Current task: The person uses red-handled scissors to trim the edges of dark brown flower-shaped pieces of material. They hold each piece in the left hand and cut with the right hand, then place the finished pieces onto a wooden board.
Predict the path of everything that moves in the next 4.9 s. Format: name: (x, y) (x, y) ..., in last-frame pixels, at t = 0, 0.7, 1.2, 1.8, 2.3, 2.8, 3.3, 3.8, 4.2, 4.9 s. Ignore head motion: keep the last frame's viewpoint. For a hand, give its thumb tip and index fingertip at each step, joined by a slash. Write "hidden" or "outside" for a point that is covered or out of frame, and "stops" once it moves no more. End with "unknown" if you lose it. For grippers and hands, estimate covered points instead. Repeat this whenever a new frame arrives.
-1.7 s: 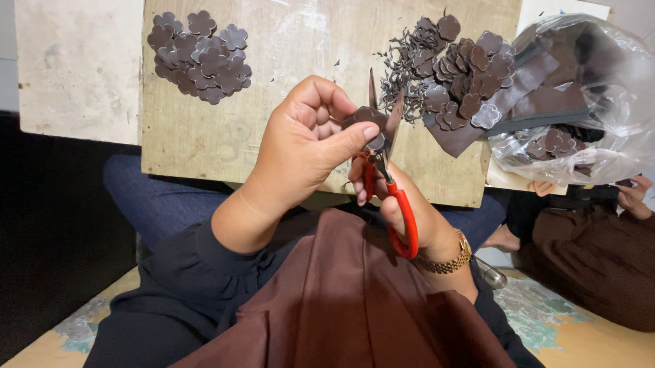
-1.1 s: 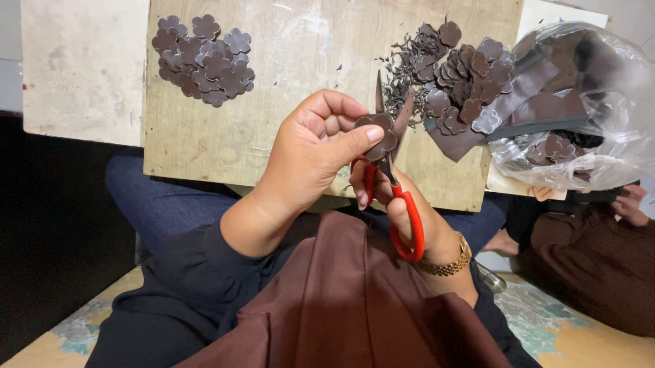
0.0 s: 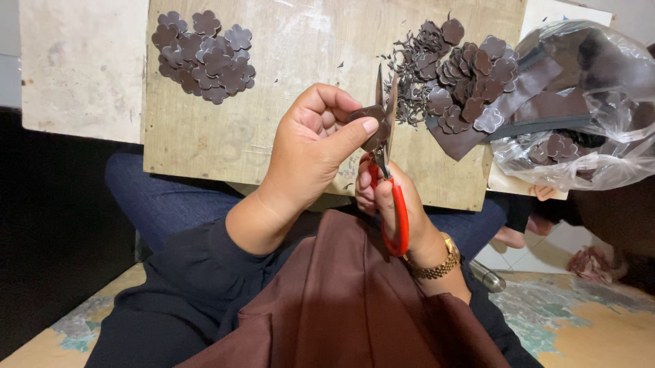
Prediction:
dark brown flower-shaped piece: (369, 127) (362, 128) (356, 124) (349, 119) (355, 109) (355, 115) (354, 110) (359, 110) (360, 115) (351, 112)
left hand: (366, 125)/(356, 107) (359, 122)/(355, 103) (354, 121)/(353, 100) (351, 116)/(346, 89) (358, 113)/(357, 113) (358, 118)/(358, 119) (352, 111)/(357, 113) (359, 117)/(365, 119) (360, 118)/(366, 122) (352, 116)/(358, 120)
right hand: (387, 185)/(362, 183) (383, 186)/(364, 189) (377, 187)/(363, 192) (373, 189)/(361, 195) (377, 182)/(365, 191) (383, 181)/(364, 187) (377, 182)/(363, 190) (382, 178)/(360, 186) (384, 180)/(361, 186) (380, 184)/(361, 190)

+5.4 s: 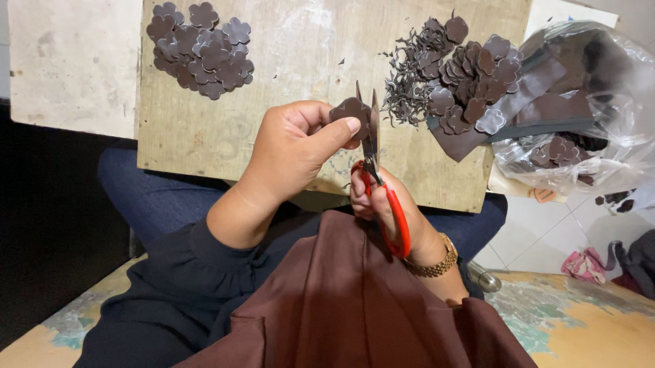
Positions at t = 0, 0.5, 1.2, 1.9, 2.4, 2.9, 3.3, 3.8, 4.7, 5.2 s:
dark brown flower-shaped piece: (350, 119) (346, 122) (343, 125) (347, 130) (346, 126) (349, 126) (356, 134) (357, 130) (340, 125) (337, 123)
left hand: (351, 123)/(352, 135) (347, 125)/(346, 137) (346, 130)/(338, 143) (350, 137)/(348, 143) (348, 130)/(349, 129) (350, 131)/(352, 131) (356, 134)/(357, 138) (356, 135)/(355, 134) (342, 123)/(344, 128) (340, 125)/(341, 125)
right hand: (381, 191)/(359, 195) (377, 191)/(361, 199) (377, 197)/(350, 196) (376, 205)/(341, 185) (382, 202)/(343, 188) (378, 198)/(339, 179) (380, 187)/(345, 184) (373, 180)/(352, 186) (369, 187)/(353, 194) (372, 189)/(342, 188)

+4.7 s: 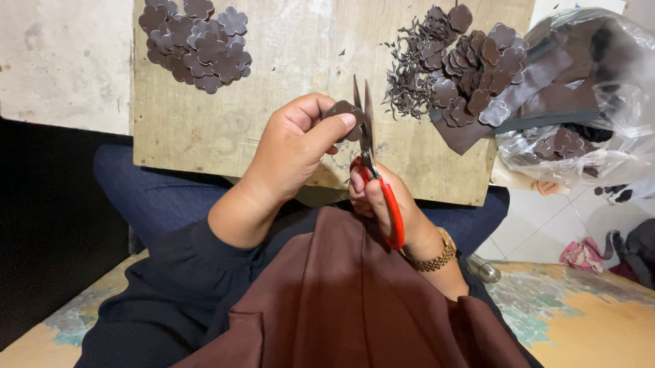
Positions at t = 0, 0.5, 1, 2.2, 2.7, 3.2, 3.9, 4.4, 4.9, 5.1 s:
red-handled scissors: (367, 159) (364, 165) (361, 165) (366, 171) (367, 170) (366, 172) (363, 174) (367, 168) (372, 169) (374, 168)
dark brown flower-shaped piece: (344, 121) (340, 118) (336, 121) (347, 123) (346, 119) (346, 125) (344, 129) (349, 125) (358, 129) (361, 129)
left hand: (346, 118)/(348, 123) (344, 120)/(345, 121) (344, 124)/(345, 126) (351, 133)/(350, 137) (346, 128)/(345, 131) (347, 135)/(344, 137) (345, 137)/(340, 141) (351, 131)/(350, 126) (356, 137)/(351, 135) (360, 137)/(355, 133)
right hand: (374, 184)/(357, 191) (378, 187)/(345, 184) (375, 192)/(344, 190) (381, 198)/(344, 187) (382, 195)/(355, 198) (382, 202)/(344, 192) (376, 206)/(344, 192) (383, 202)/(343, 176) (387, 204)/(344, 167) (385, 198)/(346, 166)

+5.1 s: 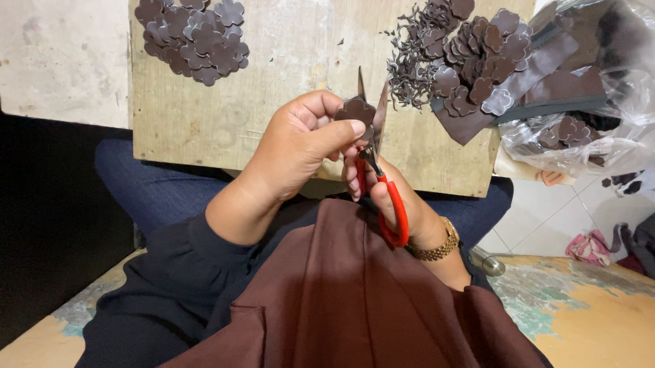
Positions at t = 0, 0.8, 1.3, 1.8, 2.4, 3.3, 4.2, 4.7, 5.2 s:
red-handled scissors: (370, 156) (373, 156) (370, 152) (368, 151) (364, 153) (361, 157) (362, 160) (367, 174) (364, 177)
dark brown flower-shaped piece: (356, 117) (359, 128) (355, 124) (342, 117) (329, 108) (333, 116) (337, 113) (336, 126) (336, 127)
left hand: (355, 125)/(351, 121) (358, 127)/(357, 125) (355, 126)/(351, 122) (340, 115)/(343, 114) (339, 113)/(339, 106) (344, 124)/(326, 95) (344, 127)/(328, 96) (343, 142)/(323, 106) (342, 145)/(319, 108)
right hand: (381, 187)/(343, 155) (390, 186)/(343, 154) (380, 176)/(354, 175) (378, 177)/(345, 155) (373, 180)/(340, 167) (372, 186)/(341, 173) (375, 184)/(345, 181) (387, 212)/(351, 193) (382, 215)/(349, 198)

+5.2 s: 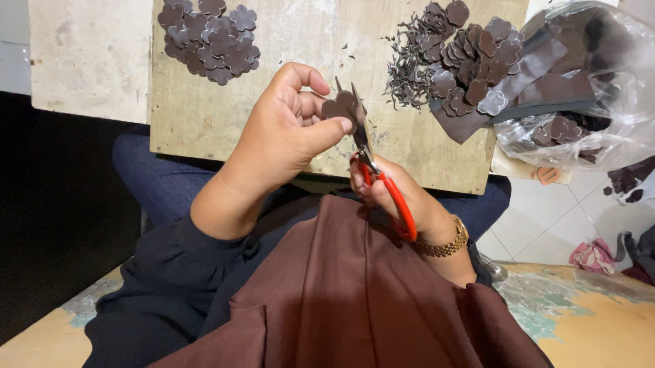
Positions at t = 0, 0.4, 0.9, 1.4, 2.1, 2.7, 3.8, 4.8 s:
dark brown flower-shaped piece: (341, 110) (344, 112) (351, 120) (347, 119) (358, 118) (356, 111) (349, 120) (351, 111)
left hand: (346, 126)/(326, 93) (346, 122)/(330, 96) (352, 120)/(349, 115) (348, 121)/(342, 118) (354, 116)/(354, 116) (354, 109)/(351, 108) (351, 119)/(351, 123) (353, 111)/(353, 112)
right hand: (381, 187)/(352, 179) (383, 182)/(352, 182) (383, 185)/(340, 170) (383, 178)/(347, 175) (383, 177)/(354, 185) (373, 165)/(353, 172) (382, 176)/(349, 170) (385, 175)/(351, 174)

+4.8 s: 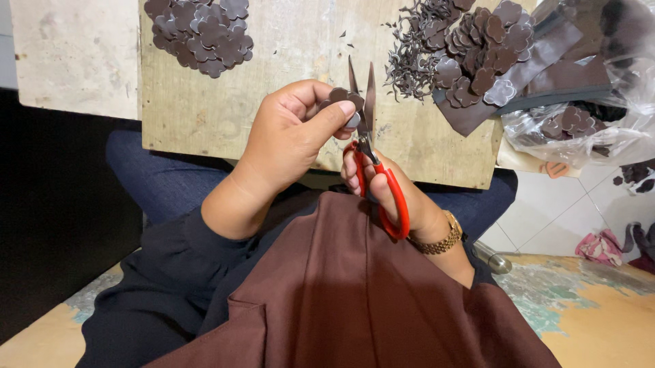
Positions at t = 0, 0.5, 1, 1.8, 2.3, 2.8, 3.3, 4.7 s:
red-handled scissors: (365, 147) (365, 145) (360, 146) (357, 148) (360, 146) (358, 143) (353, 148) (352, 152)
dark brown flower-shaped piece: (345, 107) (341, 106) (327, 100) (330, 98) (336, 98) (335, 93) (333, 101) (329, 107)
left hand: (347, 107)/(347, 109) (344, 106)/(347, 109) (336, 104)/(338, 103) (339, 107)/(333, 96) (344, 105)/(338, 94) (339, 103)/(332, 80) (337, 113)/(317, 70) (329, 115)/(307, 85)
right hand: (381, 178)/(347, 174) (375, 169)/(354, 177) (369, 169)/(355, 180) (367, 177)/(335, 164) (366, 170)/(342, 171) (365, 167)/(348, 174) (365, 177)/(335, 163) (367, 175)/(346, 181)

